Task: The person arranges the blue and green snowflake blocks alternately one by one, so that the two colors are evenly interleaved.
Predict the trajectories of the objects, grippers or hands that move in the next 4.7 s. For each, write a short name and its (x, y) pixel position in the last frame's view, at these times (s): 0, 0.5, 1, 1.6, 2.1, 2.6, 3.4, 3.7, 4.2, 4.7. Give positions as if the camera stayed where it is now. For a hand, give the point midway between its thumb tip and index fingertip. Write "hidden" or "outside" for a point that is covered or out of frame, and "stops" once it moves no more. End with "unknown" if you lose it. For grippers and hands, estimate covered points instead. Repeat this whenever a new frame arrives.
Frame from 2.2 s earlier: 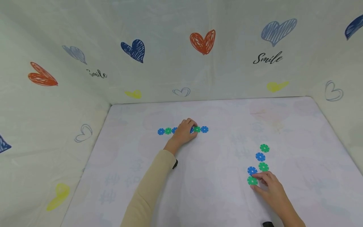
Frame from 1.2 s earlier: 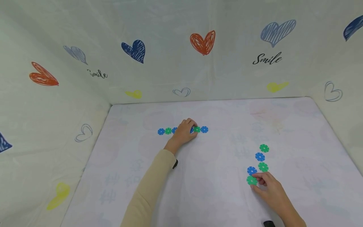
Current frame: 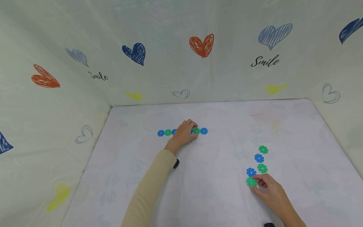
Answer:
green snowflake block: (251, 182) (252, 182) (251, 182) (251, 182) (251, 181) (241, 159) (220, 137) (216, 133) (213, 130) (212, 131)
right hand: (253, 186) (253, 185) (252, 185) (252, 185) (252, 184) (243, 162) (220, 138) (216, 135) (213, 131) (211, 131)

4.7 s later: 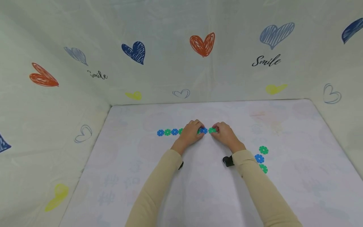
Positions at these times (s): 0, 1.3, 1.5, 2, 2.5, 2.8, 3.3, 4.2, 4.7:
right hand: (211, 131) (211, 131) (211, 131) (211, 131) (212, 131) (214, 133) (223, 142) (249, 161) (253, 170)

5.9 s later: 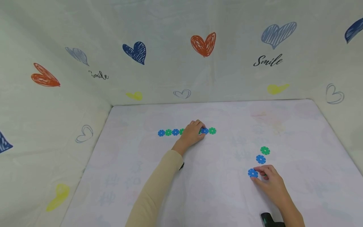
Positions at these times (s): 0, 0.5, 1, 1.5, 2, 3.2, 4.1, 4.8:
blue snowflake block: (253, 173) (253, 173) (253, 172) (253, 173) (253, 173) (253, 173) (245, 160) (232, 143)
left hand: (204, 131) (204, 131) (204, 131) (209, 131) stops
right hand: (253, 175) (253, 175) (253, 175) (253, 176) (253, 176) (253, 176) (245, 162) (232, 144)

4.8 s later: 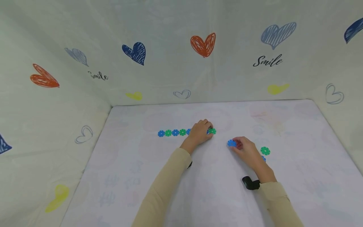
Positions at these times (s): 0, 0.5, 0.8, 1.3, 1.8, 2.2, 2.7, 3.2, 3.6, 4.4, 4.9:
blue snowflake block: (232, 143) (226, 137) (223, 134) (222, 131) stops
right hand: (232, 145) (226, 138) (223, 135) (222, 132) (221, 132) (220, 132) (220, 131) (219, 131) (219, 132) (219, 131) (222, 131)

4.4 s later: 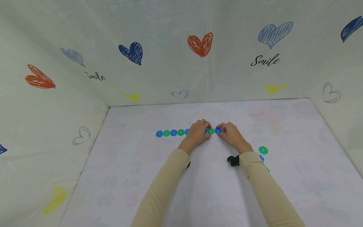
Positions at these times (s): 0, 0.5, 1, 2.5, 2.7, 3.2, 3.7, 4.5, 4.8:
right hand: (217, 131) (220, 131) (231, 137) (269, 163) (270, 164) (271, 170) (267, 172) stops

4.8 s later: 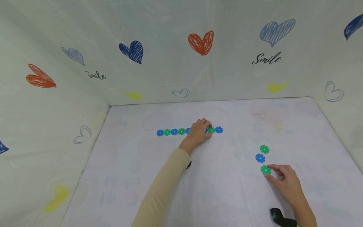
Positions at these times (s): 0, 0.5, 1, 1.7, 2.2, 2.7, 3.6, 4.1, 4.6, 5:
green snowflake block: (266, 170) (265, 170) (266, 170) (266, 170) (266, 170) (266, 170) (264, 166) (251, 150) (240, 139) (233, 134)
left hand: (211, 130) (210, 130) (215, 129) (218, 130) stops
right hand: (268, 172) (267, 172) (267, 172) (267, 172) (267, 172) (267, 173) (266, 168) (253, 152) (241, 141) (234, 136)

